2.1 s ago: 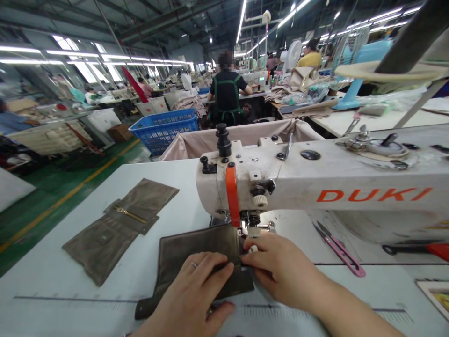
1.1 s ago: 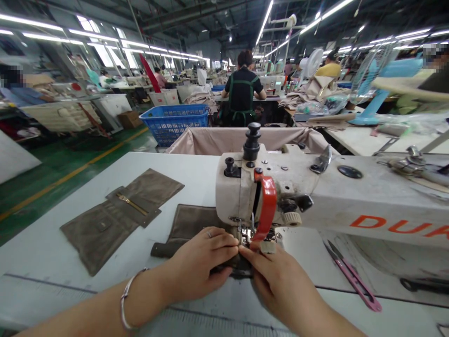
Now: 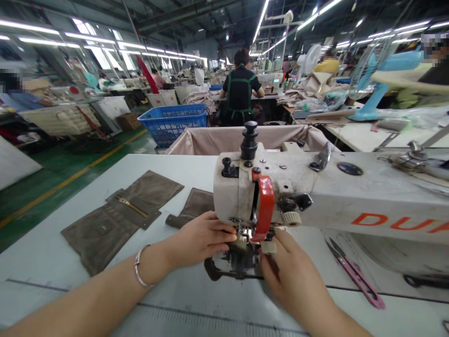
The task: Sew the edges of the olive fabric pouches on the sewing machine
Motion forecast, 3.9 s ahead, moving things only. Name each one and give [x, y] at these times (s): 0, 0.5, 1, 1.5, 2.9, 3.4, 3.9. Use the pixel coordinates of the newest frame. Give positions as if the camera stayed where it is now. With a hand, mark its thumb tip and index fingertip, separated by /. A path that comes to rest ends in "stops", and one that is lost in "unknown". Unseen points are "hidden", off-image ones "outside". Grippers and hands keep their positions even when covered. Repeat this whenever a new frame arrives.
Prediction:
olive fabric pouch: [203, 213] [200, 222] [201, 218] [201, 217] outside outside hidden
left hand: [228, 246]/[237, 241] [236, 249]/[242, 252] [235, 238]/[241, 242] [234, 237]/[240, 239] outside outside [127, 250]/[124, 261]
right hand: [265, 255]/[255, 251] [255, 259]/[244, 255] [256, 256]/[242, 243] [256, 254]/[241, 240] unknown

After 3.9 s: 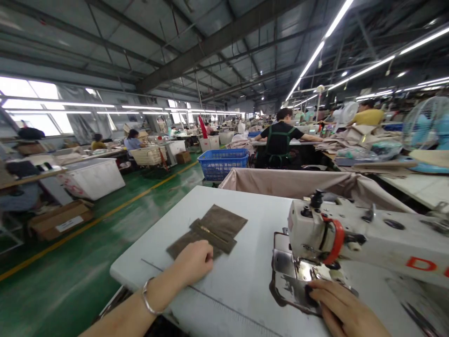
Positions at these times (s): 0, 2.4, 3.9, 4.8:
olive fabric pouch: [208, 236] [256, 260] [262, 266] [265, 266]
right hand: [321, 307]/[312, 298] [297, 285]/[287, 282] [314, 303]/[298, 292] [330, 291]/[330, 289]

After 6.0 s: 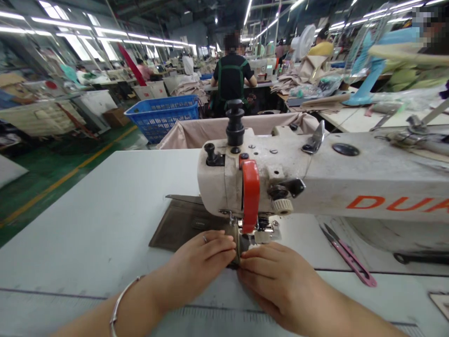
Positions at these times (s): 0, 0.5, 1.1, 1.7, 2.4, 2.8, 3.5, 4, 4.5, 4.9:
olive fabric pouch: [195, 231] [194, 231] [193, 229] [193, 229] [191, 225] [192, 224] [194, 228] [193, 228] [196, 220] [197, 220]
left hand: [226, 262]/[240, 258] [224, 250]/[234, 251] [225, 257]/[236, 252] [223, 250]/[239, 249] [227, 238]/[241, 234] [227, 240]/[237, 242] [228, 253]/[238, 249] [230, 259]/[243, 250] [232, 245]/[240, 241] [231, 243]/[239, 246]
right hand: [247, 284]/[236, 284] [255, 269]/[242, 265] [316, 248]/[312, 234] [272, 249]/[272, 253] [254, 244]/[242, 243] [251, 249]/[241, 249] [249, 276]/[239, 270] [249, 276]/[238, 273] [250, 264]/[238, 259] [252, 267]/[239, 259]

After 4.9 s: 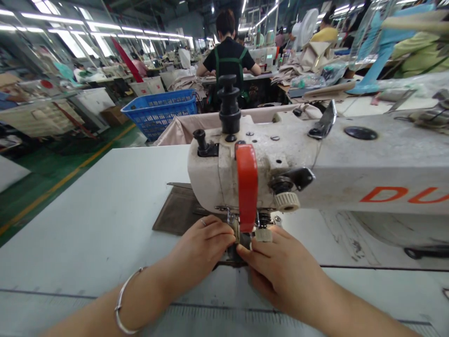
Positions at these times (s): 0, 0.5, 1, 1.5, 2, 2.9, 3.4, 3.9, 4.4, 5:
olive fabric pouch: [195, 217] [195, 216] [192, 213] [196, 199] [194, 200] [204, 279] [208, 273] [203, 280] stops
pink thread snips: hidden hidden hidden hidden [262, 280] hidden hidden hidden [329, 271] [308, 270]
left hand: [231, 240]/[239, 243] [233, 242]/[238, 247] [230, 238]/[236, 241] [228, 219]/[234, 224] [226, 216]/[229, 221] [218, 234]/[234, 237] [215, 238]/[218, 228] [189, 244]/[206, 244] outside/[204, 282] [196, 336]/[247, 277]
right hand: [253, 264]/[239, 256] [252, 262]/[239, 254] [254, 261]/[234, 247] [250, 257]/[236, 242] [256, 249]/[244, 253] [251, 267]/[233, 248] [255, 263]/[238, 251] [247, 259]/[234, 252] [285, 299]/[260, 271] outside/[231, 328]

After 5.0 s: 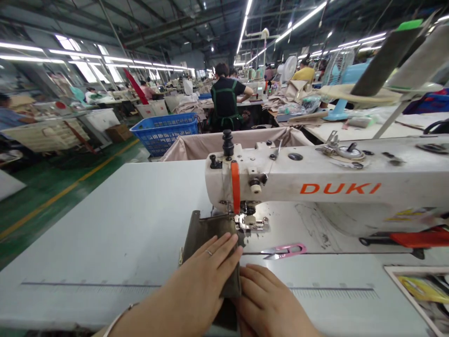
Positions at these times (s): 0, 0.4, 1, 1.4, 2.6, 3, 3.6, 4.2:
olive fabric pouch: [210, 262] [209, 260] [211, 254] [209, 251] [212, 245] [209, 236] [209, 218] [208, 199]
left hand: [204, 300]/[241, 257] [211, 303]/[240, 266] [203, 278]/[232, 246] [208, 285]/[238, 255] [228, 291]/[238, 290] [226, 274]/[235, 278] [223, 243]/[234, 244] [224, 220]/[232, 223]
right hand: [236, 301]/[230, 297] [237, 298]/[235, 297] [239, 301]/[231, 300] [239, 297]/[232, 299] [249, 295]/[237, 292] [243, 286]/[233, 279] [245, 255]/[230, 248] [245, 242]/[233, 230]

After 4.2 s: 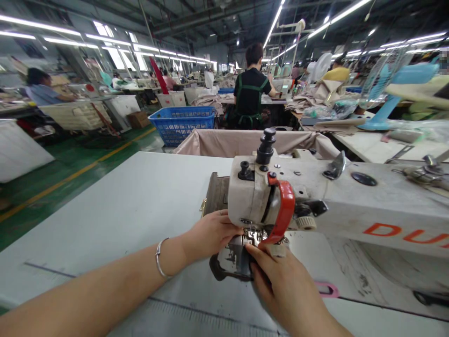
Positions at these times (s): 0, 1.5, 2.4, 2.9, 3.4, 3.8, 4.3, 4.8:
olive fabric pouch: [221, 204] [210, 276] [208, 269] [208, 266] [207, 254] [208, 251] [209, 230] [211, 216]
left hand: [236, 233]/[245, 237] [238, 265]/[253, 263] [245, 306]/[253, 265] [249, 311]/[253, 277] [238, 285]/[251, 274] [246, 292]/[253, 273] [243, 257]/[250, 248] [237, 250]/[243, 250]
right hand: [260, 264]/[246, 247] [272, 291]/[250, 285] [265, 295]/[263, 309] [268, 278]/[248, 275] [271, 271]/[250, 264] [270, 274]/[248, 262] [269, 268]/[248, 250] [265, 255]/[267, 264]

